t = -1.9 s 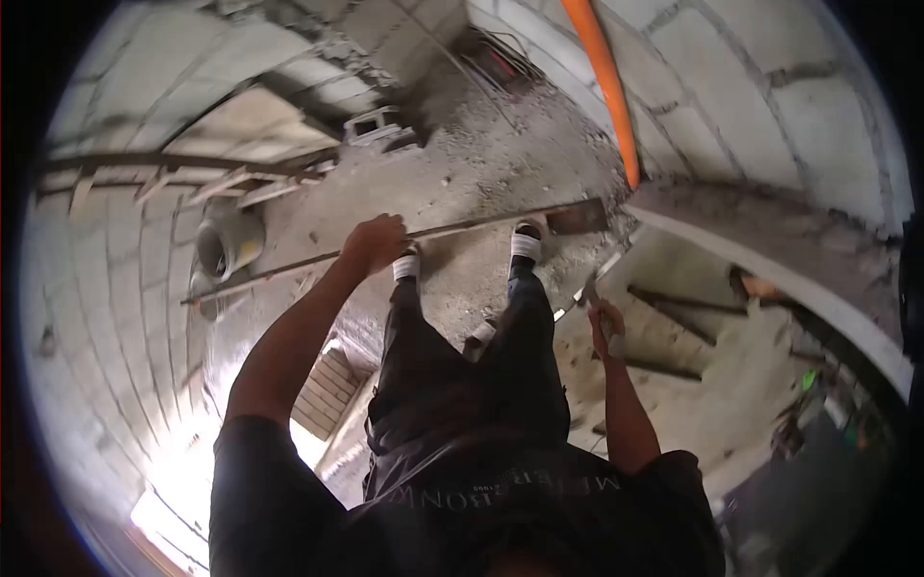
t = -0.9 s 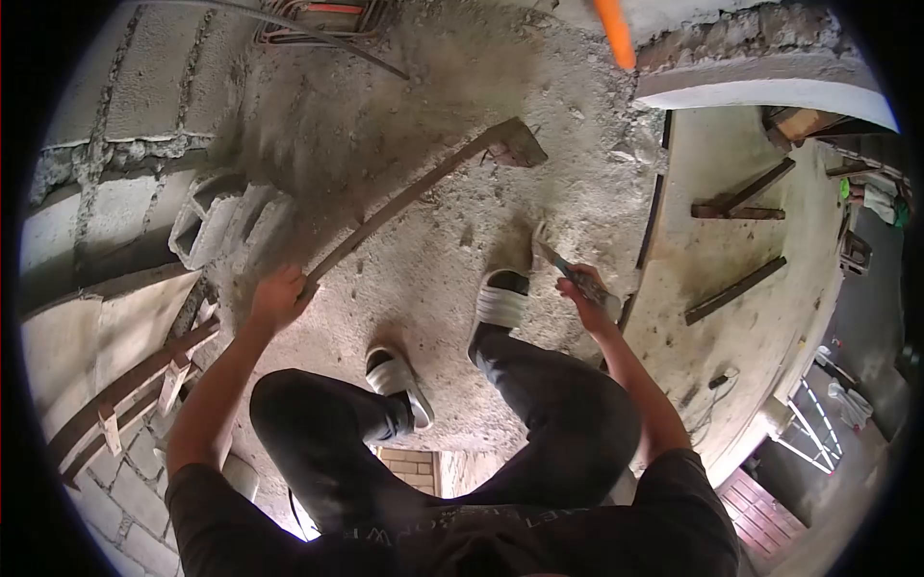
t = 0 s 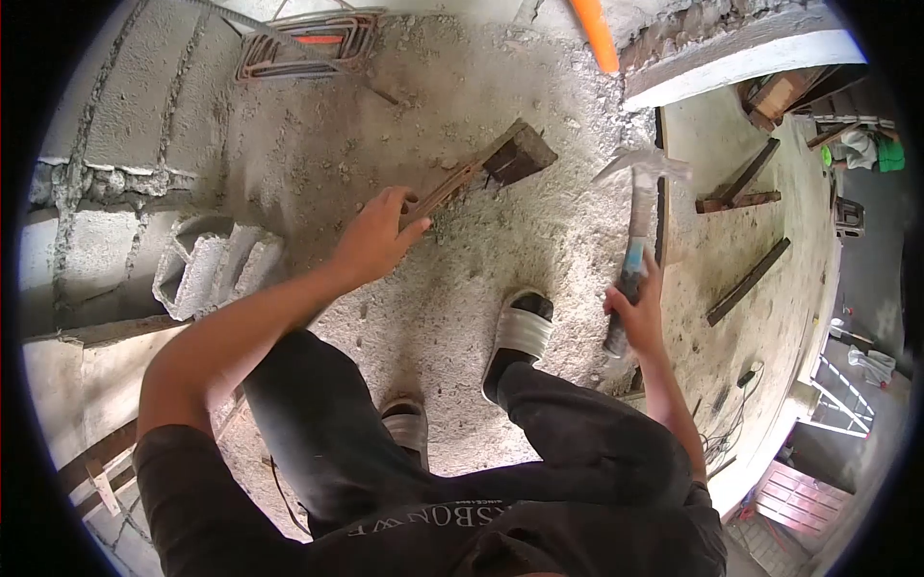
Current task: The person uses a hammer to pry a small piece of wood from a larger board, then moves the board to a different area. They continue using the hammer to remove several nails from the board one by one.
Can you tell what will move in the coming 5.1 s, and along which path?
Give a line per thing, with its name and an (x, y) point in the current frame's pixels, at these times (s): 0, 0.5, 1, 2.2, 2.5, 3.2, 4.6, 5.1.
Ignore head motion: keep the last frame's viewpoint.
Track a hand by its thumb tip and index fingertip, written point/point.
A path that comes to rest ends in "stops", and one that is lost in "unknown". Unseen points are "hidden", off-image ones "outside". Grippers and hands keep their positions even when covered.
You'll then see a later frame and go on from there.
claw hammer with blue and black handle: (635, 245) (572, 179) (575, 177) (563, 187) (565, 183) (582, 169) (601, 231) (568, 279)
long reddish wooden board: (368, 248) (386, 245) (385, 240) (388, 234) (384, 235) (390, 233) (387, 230) (407, 242)
small dark wood block with nails: (520, 154) (520, 156) (516, 154) (506, 158) (504, 159) (504, 161) (516, 154) (537, 167)
left hand: (423, 219)/(405, 193) (427, 220)/(413, 202) (425, 219)/(414, 201) (423, 217)/(410, 199) (422, 219)/(411, 203) (422, 219)/(412, 201) (412, 211)/(404, 195) (432, 234)/(418, 215)
right hand: (611, 290)/(639, 249) (551, 207)/(559, 214) (551, 201)/(557, 212) (544, 205)/(552, 217) (549, 202)/(558, 211) (558, 200)/(568, 213) (592, 250)/(602, 264) (555, 290)/(554, 300)

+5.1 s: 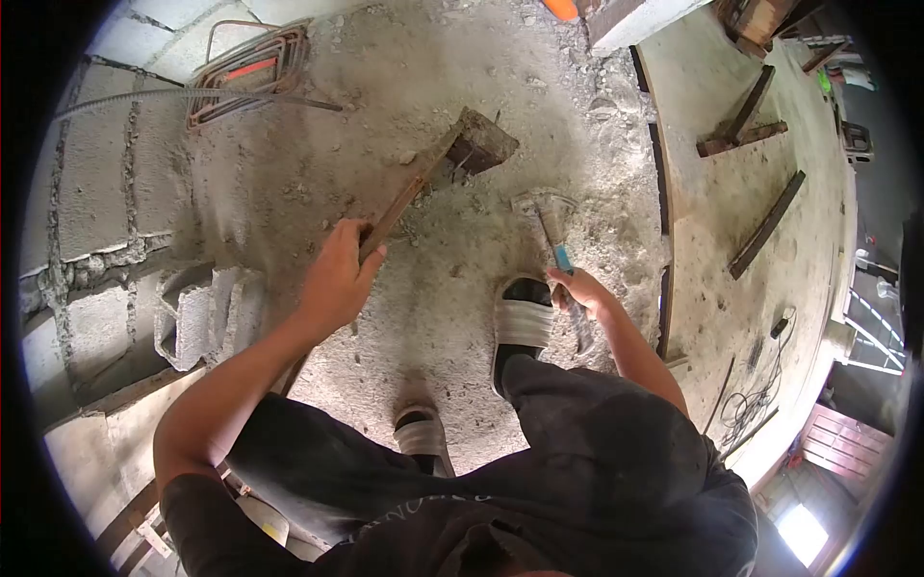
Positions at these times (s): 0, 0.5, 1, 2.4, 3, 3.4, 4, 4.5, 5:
claw hammer with blue and black handle: (562, 257) (605, 207) (535, 230) (536, 257) (545, 187) (495, 298) (555, 159) (539, 170) (498, 244)
long reddish wooden board: (354, 263) (334, 272) (336, 277) (341, 275) (337, 268) (336, 266) (327, 262) (322, 269) (322, 269)
small dark wood block with nails: (482, 144) (465, 141) (449, 147) (454, 147) (442, 132) (444, 135) (420, 119) (410, 127) (412, 134)
left hand: (377, 249)/(362, 231) (369, 240)/(364, 212) (370, 246)/(366, 221) (365, 254)/(363, 221) (361, 247)/(360, 217) (362, 239)/(358, 211) (351, 242)/(348, 214) stops
right hand: (547, 273)/(550, 282) (600, 226)/(591, 242) (534, 259)/(561, 249) (531, 268)/(552, 255) (542, 197)/(568, 193) (502, 288)/(524, 263) (555, 181)/(581, 176) (535, 181)/(563, 177) (497, 242)/(519, 225)

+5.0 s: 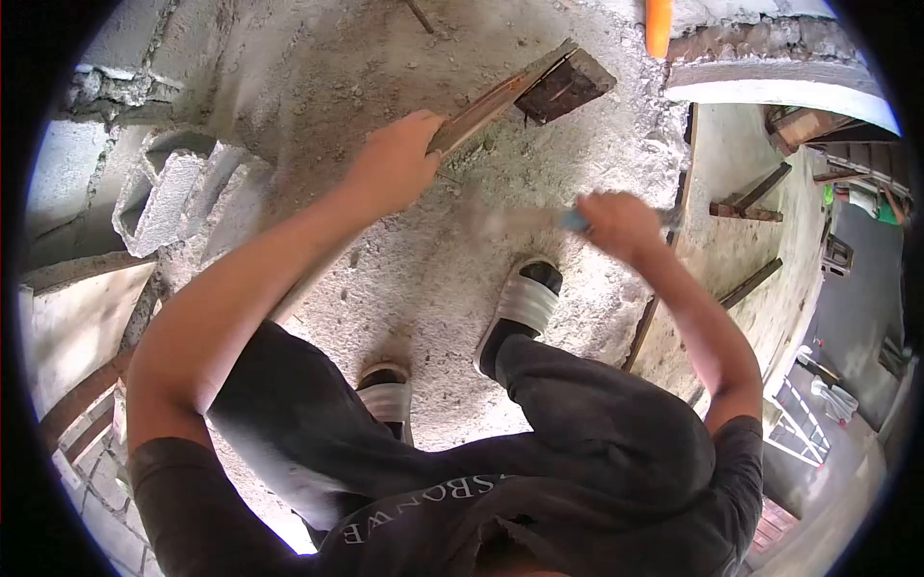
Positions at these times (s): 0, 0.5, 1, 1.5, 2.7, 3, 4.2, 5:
claw hammer with blue and black handle: (569, 219) (580, 214) (691, 189) (621, 123) (646, 133) (628, 140) (646, 141) (665, 176)
long reddish wooden board: (390, 173) (393, 179) (390, 172) (397, 182) (424, 178) (415, 181) (409, 177) (404, 191)
small dark wood block with nails: (564, 87) (567, 89) (557, 79) (561, 81) (580, 99) (578, 96) (582, 96) (589, 139)
left hand: (434, 152)/(443, 122) (438, 153)/(446, 125) (430, 150)/(441, 122) (438, 152)/(439, 124) (445, 172)/(457, 139) (442, 165)/(454, 135) (443, 158)/(447, 132) (443, 172)/(448, 152)
right hand: (571, 217)/(593, 210) (575, 223)/(599, 213) (663, 205)/(672, 214) (595, 140)/(601, 153) (632, 155)/(647, 171) (603, 158)/(612, 175) (631, 160)/(641, 173) (645, 201)/(657, 217)

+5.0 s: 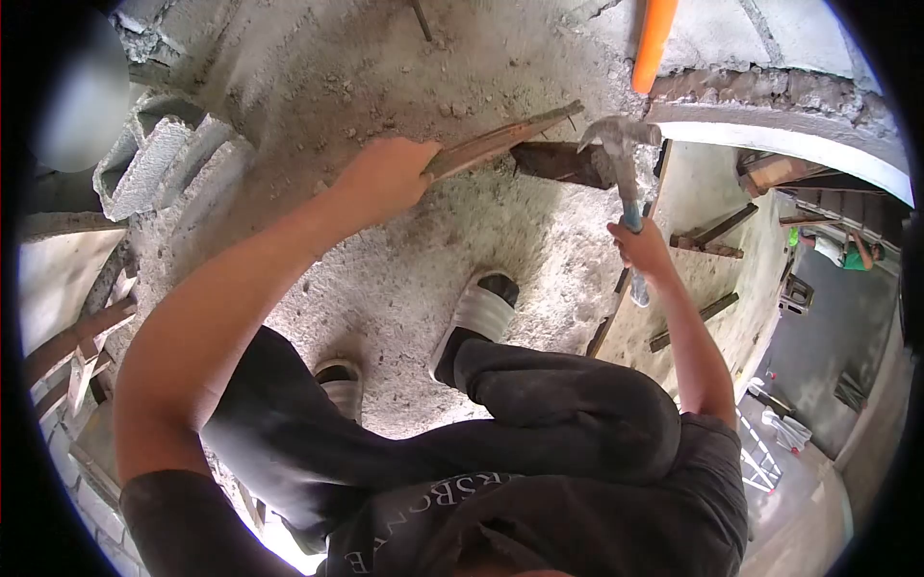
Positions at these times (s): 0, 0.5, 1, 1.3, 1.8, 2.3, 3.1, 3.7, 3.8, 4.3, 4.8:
claw hammer with blue and black handle: (630, 205) (621, 209) (497, 265) (505, 250) (572, 226) (537, 265) (499, 255) (551, 245) (549, 237) (546, 207) (572, 173)
long reddish wooden board: (383, 190) (389, 193) (390, 181) (388, 182) (395, 177) (377, 159) (376, 145) (396, 172) (393, 171) (379, 187) (374, 180)
small dark wood block with nails: (563, 163) (559, 164) (565, 152) (566, 149) (574, 144) (564, 119) (551, 99) (568, 125) stops
left hand: (422, 177)/(429, 159) (433, 185)/(434, 168) (433, 176)/(438, 146) (434, 174)/(431, 149) (428, 174)/(422, 158) (421, 135)/(409, 123) (403, 94)/(371, 78) (434, 116)/(401, 105) (428, 107)/(399, 95) (427, 106)/(403, 95) (426, 109)/(396, 98)
right hand: (608, 226)/(618, 242) (602, 231)/(615, 248) (489, 276)/(498, 286) (498, 258)/(517, 247) (566, 237)/(560, 255) (529, 272)/(540, 281) (501, 265)/(506, 265) (558, 254)/(541, 240) (574, 240)/(542, 231) (556, 221)/(564, 197) (642, 161)/(623, 173)

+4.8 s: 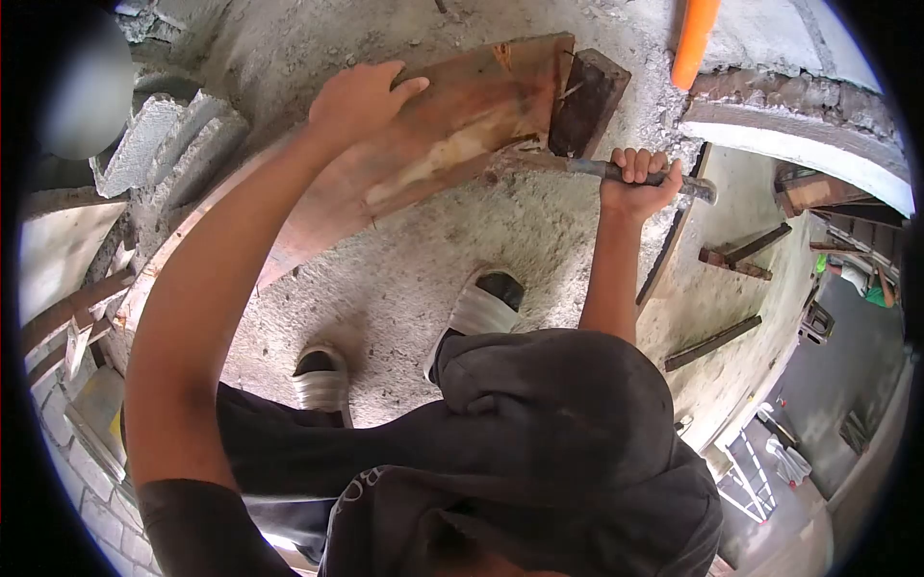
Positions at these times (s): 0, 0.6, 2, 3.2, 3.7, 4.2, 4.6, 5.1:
claw hammer with blue and black handle: (595, 167) (613, 164) (613, 164) (612, 170) (613, 181) (612, 186) (619, 176) (605, 191)
long reddish wooden board: (361, 162) (384, 153) (367, 175) (365, 189) (368, 188) (366, 179) (375, 180) (366, 195)
left hand: (421, 82)/(392, 70) (431, 86)/(403, 72) (423, 95)/(388, 92) (429, 112)/(395, 93) (432, 114)/(398, 94) (437, 115)/(403, 92) (437, 120)/(399, 95) (432, 120)/(398, 100)
right hand: (679, 162)/(655, 173) (695, 171)/(667, 174) (686, 161)/(669, 167) (687, 173)/(671, 173) (683, 187)/(666, 187) (687, 190)/(664, 195) (688, 173)/(669, 179) (678, 201)/(664, 201)

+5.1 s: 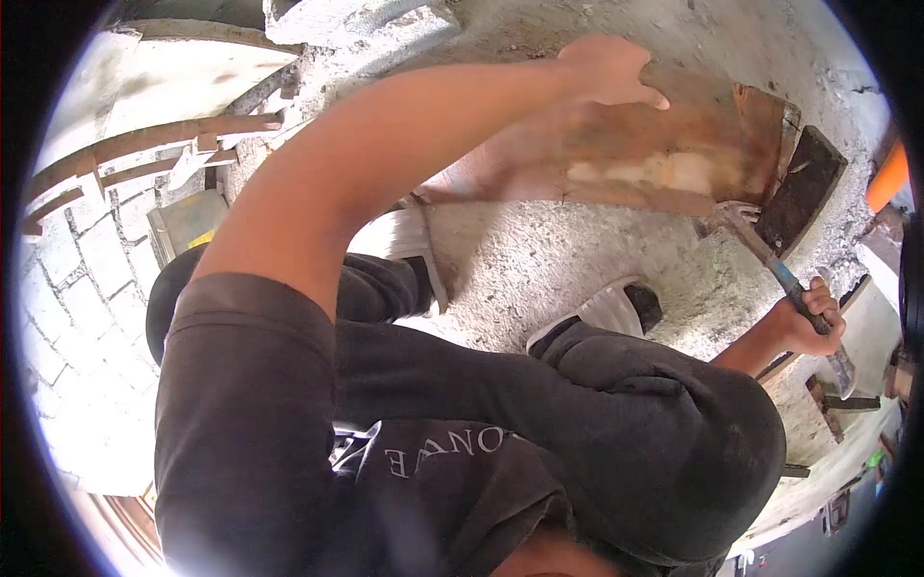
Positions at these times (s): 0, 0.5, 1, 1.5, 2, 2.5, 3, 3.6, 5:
claw hammer with blue and black handle: (781, 274) (798, 255) (803, 248) (799, 253) (801, 254) (814, 250) (806, 296) (789, 300) (696, 328)
long reddish wooden board: (556, 147) (506, 141) (482, 138) (482, 138) (482, 138) (550, 117) (605, 121) (646, 151) (646, 151)
small dark wood block with nails: (800, 189) (767, 165) (770, 161) (770, 161) (770, 161) (787, 176) (773, 222) (817, 156) (733, 136)
left hand: (664, 111)/(632, 72) (580, 86)/(581, 34) (371, 207)/(371, 196) (413, 207)/(410, 194) (386, 81)/(387, 61) (679, 193)/(693, 166) (694, 187)/(706, 164) (818, 153)/(821, 136) (760, 151)/(740, 116)
right hand: (832, 327)/(822, 319) (855, 287)/(845, 286) (867, 267)/(853, 276) (865, 279)/(848, 282) (860, 279)/(849, 283) (866, 257)/(855, 268) (813, 291)/(808, 308) (777, 294)/(781, 301) (687, 330)/(677, 342)

